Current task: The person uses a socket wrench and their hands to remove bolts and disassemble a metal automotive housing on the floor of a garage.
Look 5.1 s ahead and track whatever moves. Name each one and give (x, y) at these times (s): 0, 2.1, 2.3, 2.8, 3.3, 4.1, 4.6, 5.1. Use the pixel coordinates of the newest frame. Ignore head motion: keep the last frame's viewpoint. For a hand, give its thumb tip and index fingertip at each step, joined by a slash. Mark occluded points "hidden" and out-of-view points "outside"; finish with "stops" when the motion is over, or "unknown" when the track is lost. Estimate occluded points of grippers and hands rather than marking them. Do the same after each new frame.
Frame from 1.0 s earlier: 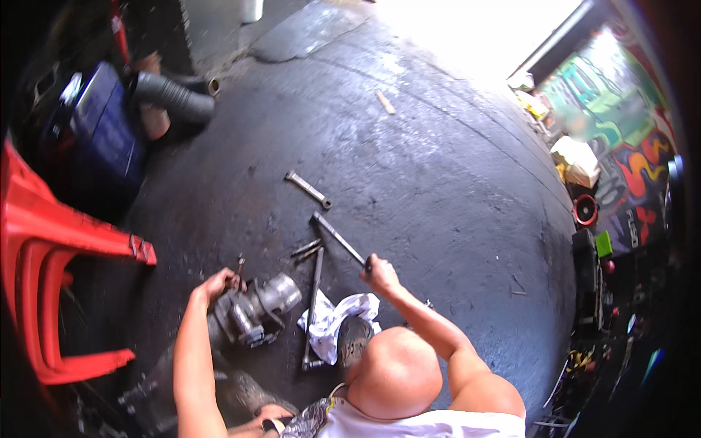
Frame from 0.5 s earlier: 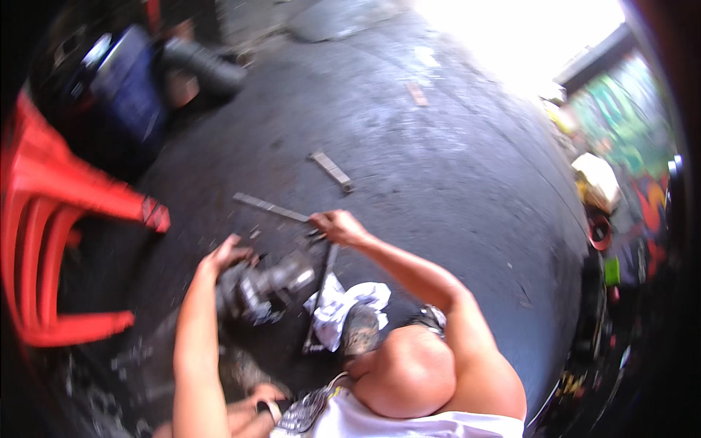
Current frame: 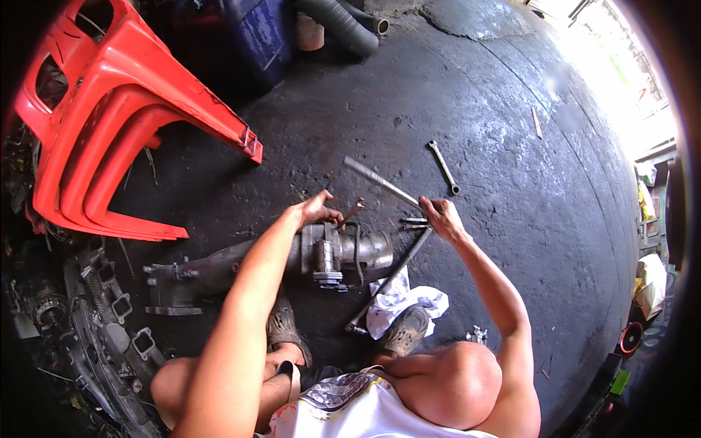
long steel L-shaped socket wrench: (389, 187) hidden (404, 190) (415, 172) (396, 179) (417, 237) (455, 290) (455, 290)
small combination wrench: (352, 214) (342, 212) (342, 215) (347, 223) (348, 226) (364, 239) (376, 248) (353, 244)
metal automotive housing with pipe: (301, 254) (301, 254) (301, 254) (301, 254) (301, 254) (301, 254) (307, 252) (314, 260)
left hand: (334, 194)/(341, 226) (326, 197)/(336, 226) (331, 199)/(340, 228) (337, 202)/(346, 230) (332, 204)/(342, 225) (327, 198)/(329, 220) (335, 219)/(339, 223) (343, 229)/(345, 228)
right hand: (422, 199)/(430, 215) (409, 206)/(407, 208) (426, 186)/(432, 198) (429, 192)/(428, 196) (426, 196)/(431, 219) (433, 257)/(428, 270) (384, 264)/(391, 252) (355, 263)/(362, 257)

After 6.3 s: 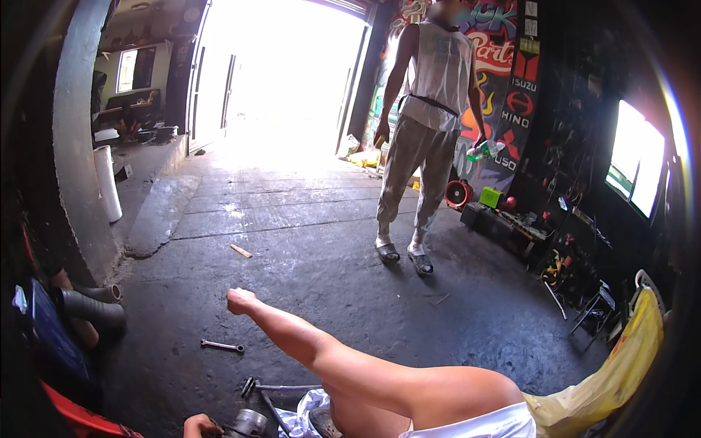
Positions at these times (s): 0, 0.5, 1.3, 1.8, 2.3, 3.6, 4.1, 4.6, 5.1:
small combination wrench: hidden hidden hidden hidden hidden (204, 415) (209, 422) (200, 425) (212, 428)
metal automotive housing with pipe: (239, 430) (239, 430) (239, 430) hidden hidden outside outside stops
left hand: (222, 434)/(217, 433) (193, 427)/(190, 424) outside outside/(215, 436) (247, 412)/(231, 398) outside unknown
right hand: (234, 305)/(234, 305) (216, 332)/(216, 330) (226, 310)/(224, 306) (221, 323)/(220, 319) (229, 321)/(227, 314) (184, 407)/(196, 411) (212, 427)/(214, 422) (190, 419)/(195, 418) (202, 426)/(204, 424)

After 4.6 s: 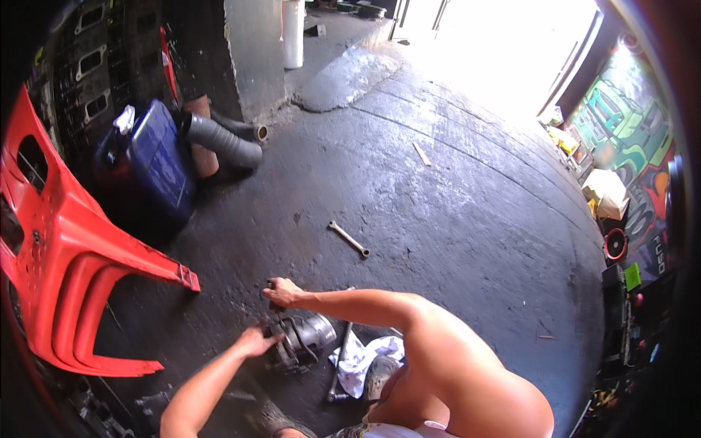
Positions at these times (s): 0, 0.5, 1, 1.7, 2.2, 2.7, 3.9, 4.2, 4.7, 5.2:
small combination wrench: (269, 301) (278, 314) (276, 308) (284, 300) (292, 333) (292, 309) (288, 324) (302, 296) (320, 297) (316, 298)
metal automotive housing with pipe: (274, 348) (269, 347) (264, 352) (264, 352) (256, 356) stops
left hand: (283, 337)/(266, 318) (285, 340)/(278, 321) (279, 345)/(263, 316) (286, 340)/(275, 320) (271, 328)/(271, 321) (273, 327)/(275, 319) (274, 320)/(276, 318) (283, 321)/(282, 319) (285, 327)/(279, 319) (282, 326)/(279, 324)
right hand: (264, 291)/(270, 292) (270, 308)/(275, 305) (270, 296)/(270, 296) (273, 279)/(281, 288) (298, 344)/(294, 335) (291, 307)/(291, 301) (302, 344)/(296, 335) (294, 298)/(300, 294) (324, 309)/(321, 301) (331, 299)/(328, 299)

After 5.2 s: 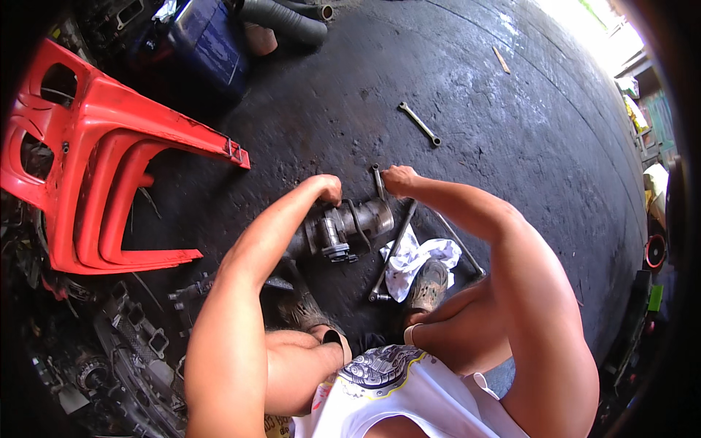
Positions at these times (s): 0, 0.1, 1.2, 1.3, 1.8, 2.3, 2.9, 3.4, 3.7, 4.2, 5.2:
small combination wrench: (379, 183) (380, 182) (354, 149) (350, 159) (340, 179) (334, 177) (350, 173) (343, 182) (339, 185) (355, 222) (340, 185)
left hand: (338, 208)/(335, 206) (340, 208)/(334, 204) (333, 255)/(315, 204) (331, 271)/(318, 209) stops
right hand: (394, 186)/(392, 185) (390, 183)/(390, 181) (349, 147)/(348, 152) (344, 154)/(343, 159) (336, 165)/(333, 171) (330, 173)/(329, 178) (351, 158)/(350, 167) (342, 161)/(337, 174) (334, 170)/(334, 180) (358, 226)/(355, 222) (334, 166)/(333, 176)

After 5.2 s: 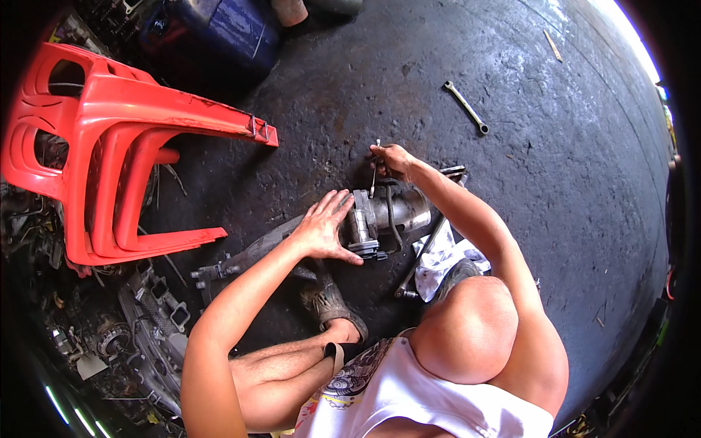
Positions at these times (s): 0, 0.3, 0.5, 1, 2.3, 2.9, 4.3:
small combination wrench: (375, 169) (372, 164) (370, 158) (403, 175) (374, 161) stops
right hand: (369, 147)/(367, 158) (365, 142)/(366, 155) (362, 141)/(367, 151) (404, 168)/(403, 171) (366, 138)/(370, 152) (362, 142)/(367, 152) (370, 136)/(367, 148)

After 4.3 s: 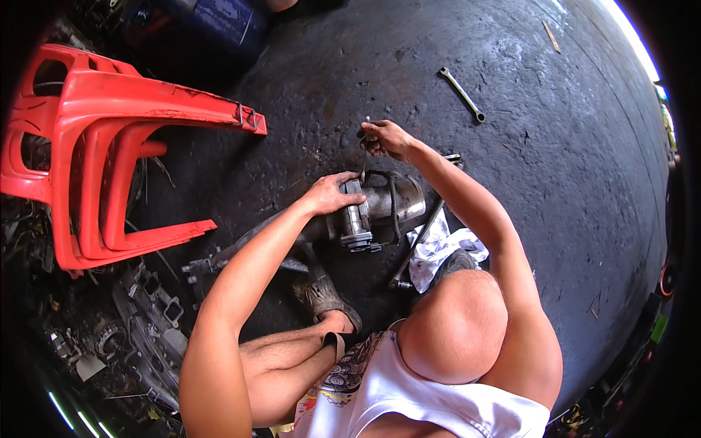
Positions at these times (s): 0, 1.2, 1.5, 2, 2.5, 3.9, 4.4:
small combination wrench: (365, 151) (383, 149) (364, 136) hidden hidden hidden (445, 204)
left hand: (365, 201)/(355, 175) (365, 205)/(359, 170) (352, 210)/(346, 174) (363, 170)/(347, 144) (359, 162)/(347, 141) (371, 171)/(368, 163) (366, 184)/(364, 182)
right hand: (362, 123)/(359, 135) (389, 122)/(383, 134) (362, 119)/(357, 124) (391, 112)/(388, 121) (407, 188)/(399, 174) (438, 201)/(432, 189) (446, 200)/(436, 193)

